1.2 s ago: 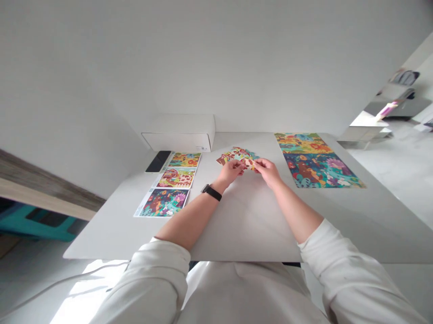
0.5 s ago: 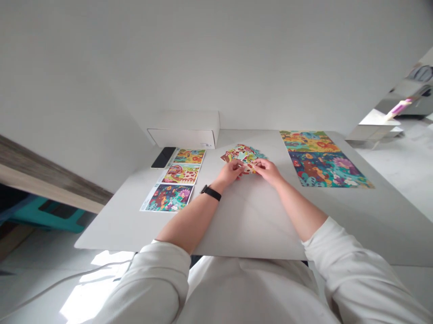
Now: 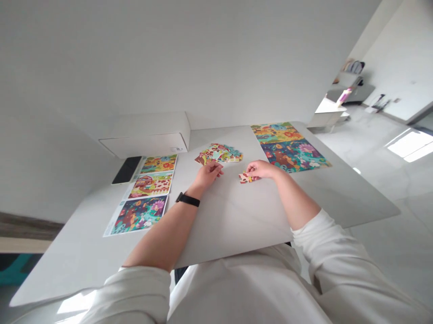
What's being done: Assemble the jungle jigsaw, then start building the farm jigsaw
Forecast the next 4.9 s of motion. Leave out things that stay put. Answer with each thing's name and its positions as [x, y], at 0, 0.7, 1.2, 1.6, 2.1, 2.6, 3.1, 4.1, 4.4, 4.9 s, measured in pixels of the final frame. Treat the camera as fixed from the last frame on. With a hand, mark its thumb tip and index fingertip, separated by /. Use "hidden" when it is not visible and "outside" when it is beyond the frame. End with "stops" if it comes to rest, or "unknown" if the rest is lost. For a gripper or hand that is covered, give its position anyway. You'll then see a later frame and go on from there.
plain mint green puzzle piece: hidden hidden hidden [232, 154] [236, 149] [225, 162] [216, 166] stops
right hand: [243, 178]/[247, 175] [249, 179]/[249, 178] [247, 183]/[250, 179] [240, 159]/[240, 154] [244, 148]/[243, 153] [232, 155]/[232, 162] [227, 166]/[232, 174] stops

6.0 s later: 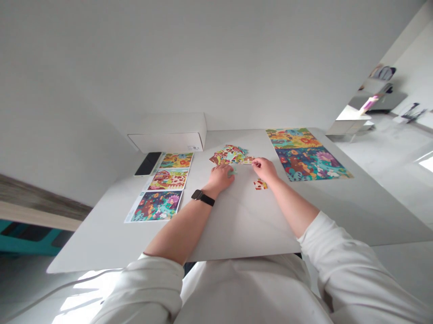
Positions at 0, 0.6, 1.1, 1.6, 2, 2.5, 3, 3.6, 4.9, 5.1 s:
plain mint green puzzle piece: [231, 173] [233, 173] [233, 173] [233, 173] [233, 173] [233, 173] [233, 173] [233, 173] [239, 173] [239, 173]
mint puzzle piece with lime and red patches: hidden hidden [236, 153] [241, 157] [239, 161] [237, 162] [237, 162] [229, 169] [217, 173] [216, 173]
left hand: [232, 176]/[234, 172] [233, 177]/[235, 169] [235, 175]/[236, 169] [229, 161]/[230, 165] [235, 162]/[234, 166] [230, 160]/[229, 167] [224, 158]/[226, 161] [221, 168]/[226, 165] [219, 177]/[221, 172] [219, 176]/[221, 172]
right hand: [253, 165]/[251, 165] [234, 158]/[232, 154] [233, 158]/[229, 151] [244, 156]/[248, 156] [241, 162]/[246, 161] [241, 164]/[243, 165] [241, 167]/[241, 167] [240, 167]/[238, 167] [237, 176]/[236, 173] [237, 175]/[236, 173]

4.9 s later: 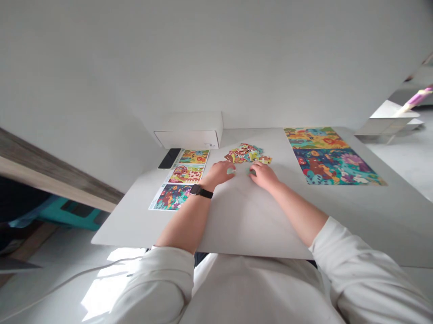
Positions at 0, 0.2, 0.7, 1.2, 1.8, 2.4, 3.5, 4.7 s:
mint puzzle piece with small red marks: hidden hidden hidden hidden hidden hidden [252, 149] [260, 166]
left hand: [232, 174]/[235, 170] [232, 174]/[235, 170] [232, 173]/[234, 169] [231, 164]/[232, 164] [224, 160]/[226, 159] [225, 162]/[228, 159] [227, 163]/[231, 161] [254, 169]/[252, 171]
right hand: [250, 175]/[249, 172] [250, 174]/[249, 172] [249, 174]/[249, 171] [257, 164]/[256, 161] [253, 160]/[257, 156] [254, 151]/[258, 154] [252, 150]/[253, 149] [261, 167]/[261, 163]

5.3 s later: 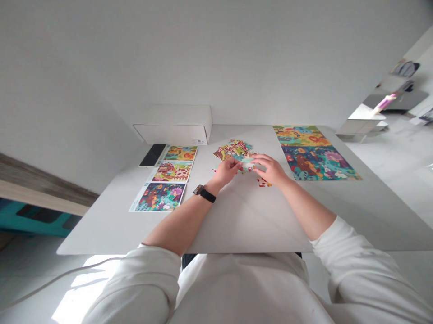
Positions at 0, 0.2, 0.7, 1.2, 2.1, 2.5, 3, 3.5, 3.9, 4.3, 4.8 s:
mint puzzle piece with small red marks: [248, 164] [249, 164] [251, 168] [251, 167] [257, 169] stops
left hand: [243, 163]/[241, 169] [239, 166]/[242, 164] [238, 173]/[241, 169] [237, 173]/[241, 169] [256, 183]/[261, 178] [259, 197]/[265, 194] [249, 179]/[253, 173] [246, 179]/[250, 174] [244, 173]/[248, 169] [241, 169]/[244, 163] [244, 167]/[243, 165]
right hand: [253, 169]/[248, 164] [257, 168]/[251, 164] [257, 171]/[253, 168] [256, 170]/[252, 168] [264, 170]/[257, 169] [263, 170]/[257, 171] [262, 170]/[257, 171] [258, 161]/[255, 154] [255, 161]/[252, 153] [257, 156]/[257, 148] [251, 164]/[253, 160]

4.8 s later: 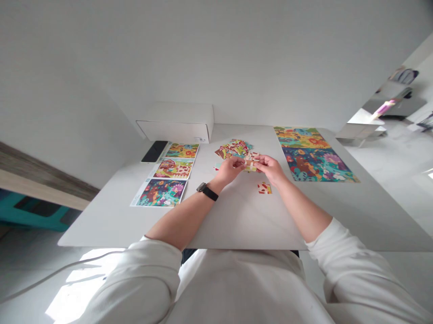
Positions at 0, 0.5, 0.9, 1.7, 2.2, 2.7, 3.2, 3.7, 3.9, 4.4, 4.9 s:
brown and yellow fence puzzle piece: [251, 162] [251, 162] [255, 163] [268, 197] stops
left hand: [245, 166]/[244, 164] [243, 164]/[244, 165] [249, 167]/[246, 166] [259, 182]/[262, 179] [263, 195]/[267, 190] [262, 196]/[267, 194] [260, 197]/[267, 190] [259, 200]/[267, 194] [260, 199]/[268, 193] [259, 200]/[267, 194] [260, 198]/[265, 194]
right hand: [252, 163]/[253, 159] [253, 162]/[254, 163] [256, 163]/[257, 162] [267, 194]/[271, 192] [267, 196]/[270, 194] [268, 196]/[271, 193] [268, 196]/[271, 192] [270, 200]/[270, 195] [270, 205]/[269, 195] stops

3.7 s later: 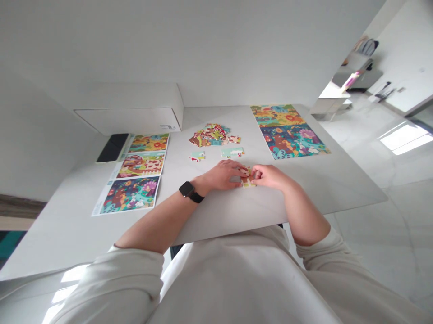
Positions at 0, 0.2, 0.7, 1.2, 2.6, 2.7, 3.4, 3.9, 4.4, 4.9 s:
brown and yellow fence puzzle piece: [248, 180] [248, 181] [248, 181] [249, 182] [249, 189] stops
cream and brown patterned puzzle piece: [234, 140] [234, 140] [234, 140] [234, 140] [234, 140] [234, 140] [234, 140] [233, 137] [240, 138] [242, 155]
left hand: [241, 184]/[249, 178] [242, 184]/[250, 176] [241, 185]/[249, 178] [242, 183]/[246, 178] [199, 154]/[197, 148] [200, 160]/[199, 152] [197, 149]/[197, 147] [198, 145]/[200, 145] [215, 147]/[215, 145] [237, 159]/[234, 159]
right hand: [252, 183]/[252, 178] [252, 188]/[250, 179] [253, 188]/[250, 180] [255, 188]/[251, 180] [245, 150]/[242, 147] [239, 153]/[237, 147] [239, 137]/[238, 134] [236, 144]/[238, 139] [242, 140]/[246, 138] [244, 154]/[246, 152]

